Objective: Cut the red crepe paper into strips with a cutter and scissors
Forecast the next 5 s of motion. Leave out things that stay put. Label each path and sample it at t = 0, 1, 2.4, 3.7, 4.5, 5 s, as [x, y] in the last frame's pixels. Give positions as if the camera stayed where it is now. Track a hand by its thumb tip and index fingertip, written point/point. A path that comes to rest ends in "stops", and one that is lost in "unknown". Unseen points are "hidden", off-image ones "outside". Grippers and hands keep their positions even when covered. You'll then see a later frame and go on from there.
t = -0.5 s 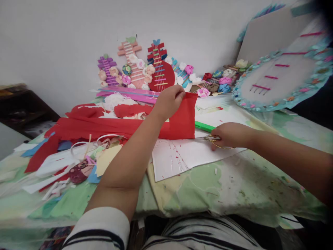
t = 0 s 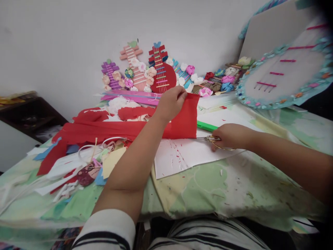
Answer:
red crepe paper sheet: [182, 122] [180, 121] [178, 122] [175, 121] stops
gold-handled scissors: [213, 139] [207, 138] [206, 137] [202, 136] [200, 135] [196, 135]
left hand: [183, 95]/[184, 98] [182, 94]/[183, 97] [176, 94]/[178, 97] [174, 93]/[175, 96] [175, 91]/[176, 95] [177, 92]/[178, 97]
right hand: [213, 146]/[218, 146] [204, 150]/[215, 143] [202, 147]/[212, 141] [200, 145]/[208, 139] [195, 144]/[209, 139] [191, 144]/[203, 138]

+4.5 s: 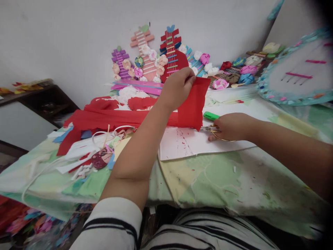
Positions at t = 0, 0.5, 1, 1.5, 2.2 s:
gold-handled scissors: [213, 129] [208, 129] [208, 129] [204, 130] [203, 131]
right hand: [207, 139]/[222, 134] [203, 138]/[215, 133] [203, 138]/[216, 133] [199, 138]/[213, 135] [195, 138]/[209, 135]

